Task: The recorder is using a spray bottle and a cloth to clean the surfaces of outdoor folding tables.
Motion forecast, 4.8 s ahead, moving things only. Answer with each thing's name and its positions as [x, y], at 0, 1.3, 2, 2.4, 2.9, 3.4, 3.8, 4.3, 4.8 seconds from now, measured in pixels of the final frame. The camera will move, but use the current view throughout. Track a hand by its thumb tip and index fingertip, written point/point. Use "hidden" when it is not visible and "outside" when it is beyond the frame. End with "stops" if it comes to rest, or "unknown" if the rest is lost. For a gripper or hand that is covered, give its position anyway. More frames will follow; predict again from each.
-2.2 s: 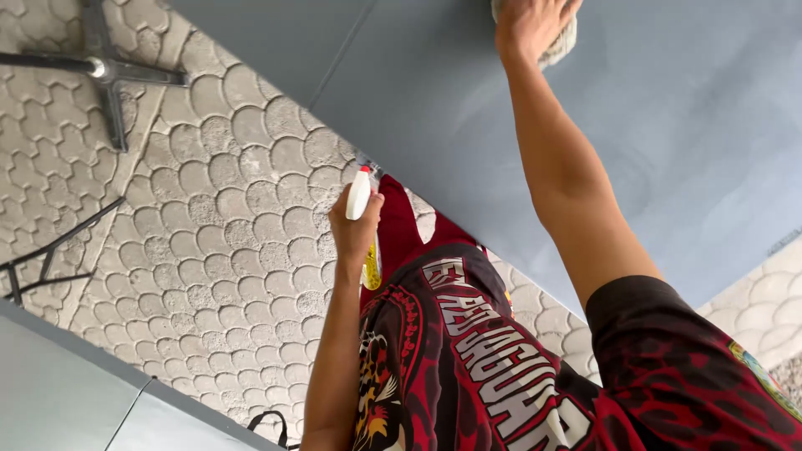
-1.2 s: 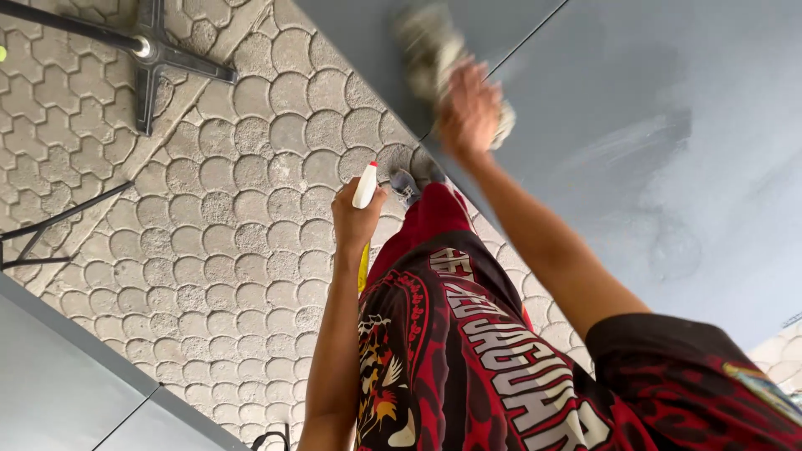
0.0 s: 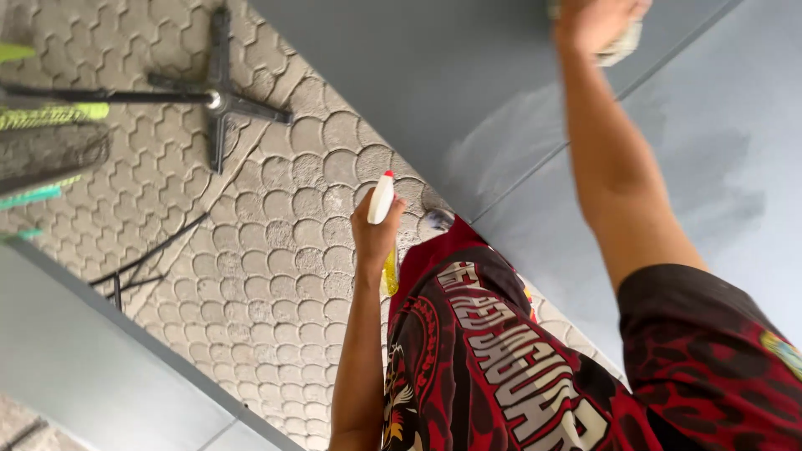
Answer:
white-headed spray bottle with yellow liquid: [378, 210] [463, 338] outside outside outside outside outside outside outside
grey-beige cleaning cloth: hidden [580, 382] outside outside outside outside outside outside outside
left hand: [405, 205]/[398, 203] [477, 355]/[477, 344] outside outside outside outside outside outside outside

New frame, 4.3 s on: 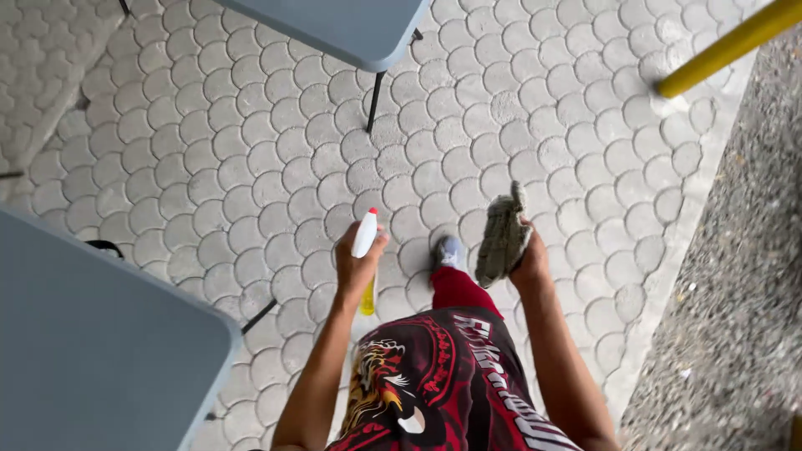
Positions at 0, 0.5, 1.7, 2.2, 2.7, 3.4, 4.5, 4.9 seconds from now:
white-headed spray bottle with yellow liquid: [362, 246] [376, 85] [398, 36] [378, 30] [331, 40] [292, 48] outside outside
grey-beige cleaning cloth: [503, 237] [468, 83] outside [370, 7] [328, 29] [309, 40] outside outside
left hand: [388, 242]/[382, 236] [390, 78]/[385, 82] [402, 28]/[398, 26] [380, 19]/[374, 22] [339, 32]/[335, 33] [302, 36]/[297, 38] outside outside
right hand: [522, 208]/[506, 212] [470, 60]/[465, 79] outside [380, 14]/outside [345, 36]/[330, 16] [312, 45]/[293, 27] outside [272, 7]/[251, 1]

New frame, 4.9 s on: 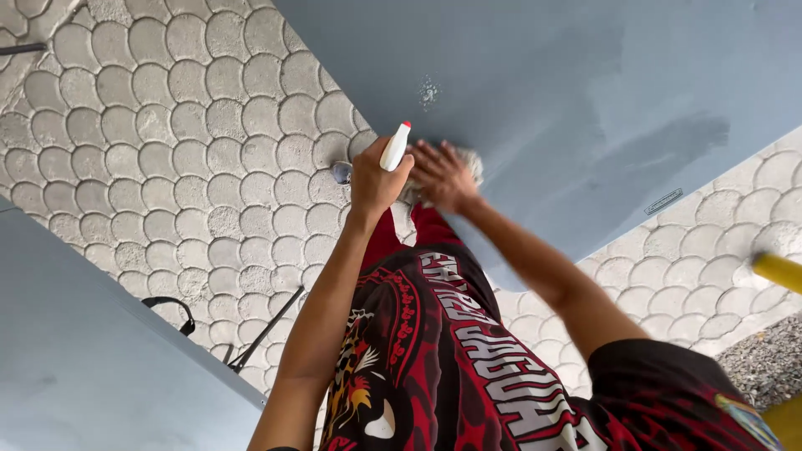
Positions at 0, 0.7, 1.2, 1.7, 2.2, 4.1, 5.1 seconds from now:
white-headed spray bottle with yellow liquid: [392, 158] [353, 187] [333, 158] [293, 132] [309, 56] [262, 8] [237, 33]
grey-beige cleaning cloth: [451, 170] [387, 133] [404, 50] outside [389, 96] hidden outside
left hand: [410, 160]/[402, 154] [372, 179]/[367, 172] [351, 156]/[348, 148] [319, 130]/[313, 123] [325, 61]/[320, 56] outside [258, 26]/[257, 24]
right hand: [425, 177]/[403, 159] [385, 144]/[373, 114] [418, 77]/[416, 44] outside [370, 115]/[343, 86] unknown

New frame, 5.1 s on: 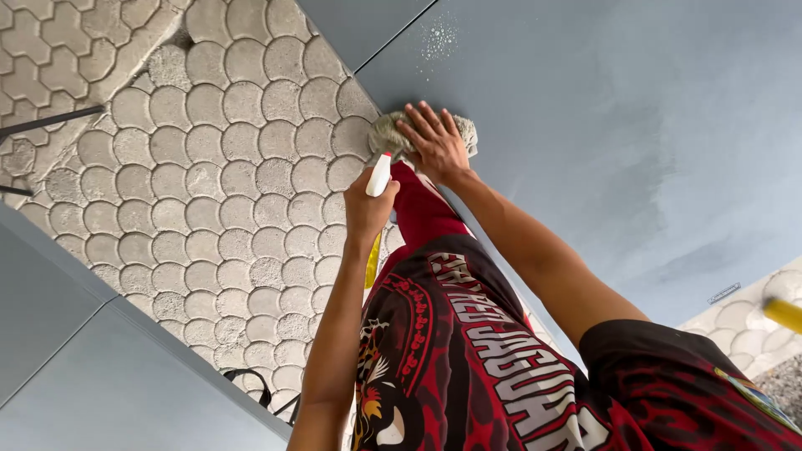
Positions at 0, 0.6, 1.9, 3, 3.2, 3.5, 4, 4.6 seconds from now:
white-headed spray bottle with yellow liquid: [377, 185] [294, 105] [291, 78] [286, 78] [272, 62] [274, 85] [269, 69] [238, 17]
grey-beige cleaning cloth: [416, 134] [409, 23] outside [326, 36] outside outside outside outside
left hand: [398, 182]/[392, 176] [313, 95]/[311, 88] [312, 68]/[306, 63] [302, 70]/[301, 66] [293, 62]/[294, 60] [292, 80]/[288, 78] [291, 62]/[288, 61] [259, 11]/[256, 2]
right hand: [407, 153]/[399, 121] [415, 48]/[418, 16] outside [323, 51]/[311, 8] outside outside outside outside

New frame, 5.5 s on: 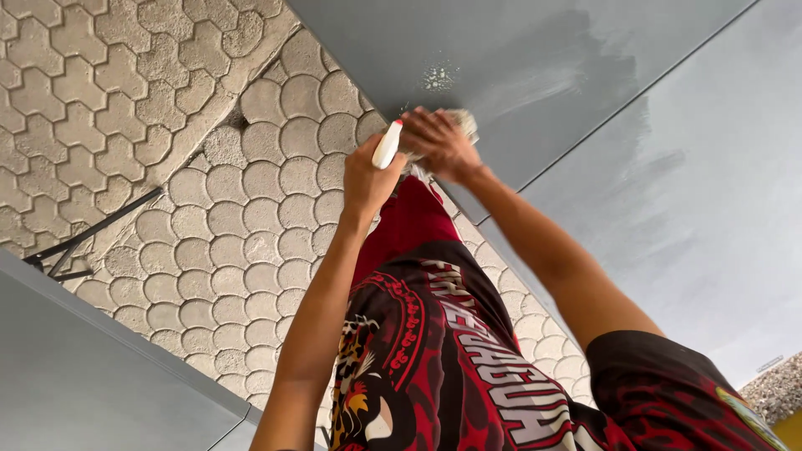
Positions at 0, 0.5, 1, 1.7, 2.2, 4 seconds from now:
white-headed spray bottle with yellow liquid: [385, 154] [338, 163] [352, 99] [347, 120] [357, 151] [262, 40]
grey-beige cleaning cloth: [441, 135] [382, 90] hidden hidden [475, 80] outside
left hand: [401, 156]/[396, 148] [356, 159]/[352, 153] [368, 96]/[366, 92] [366, 117]/[365, 115] [377, 152]/[375, 145] [277, 36]/[275, 32]
right hand: [414, 151]/[408, 124] [394, 102]/[397, 64] unknown

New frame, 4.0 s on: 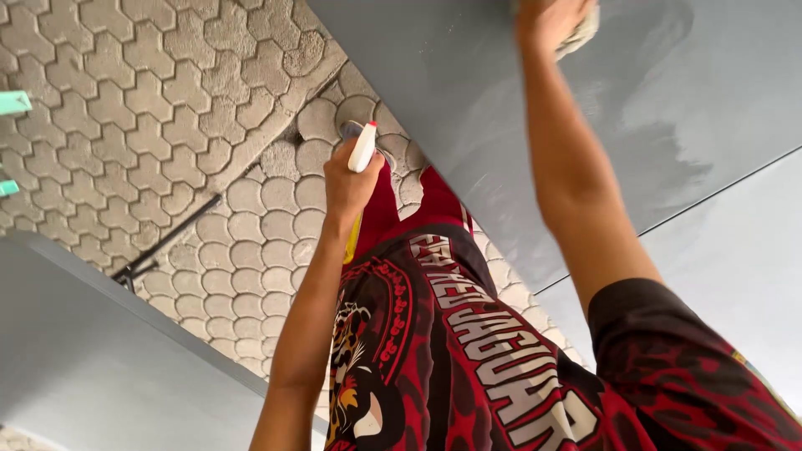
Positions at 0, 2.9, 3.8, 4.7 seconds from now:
white-headed spray bottle with yellow liquid: [361, 158] outside outside [310, 49]
grey-beige cleaning cloth: [566, 23] outside outside [380, 39]
left hand: [375, 155]/[372, 149] outside outside [331, 55]/[328, 48]
right hand: outside outside outside [353, 50]/[341, 16]

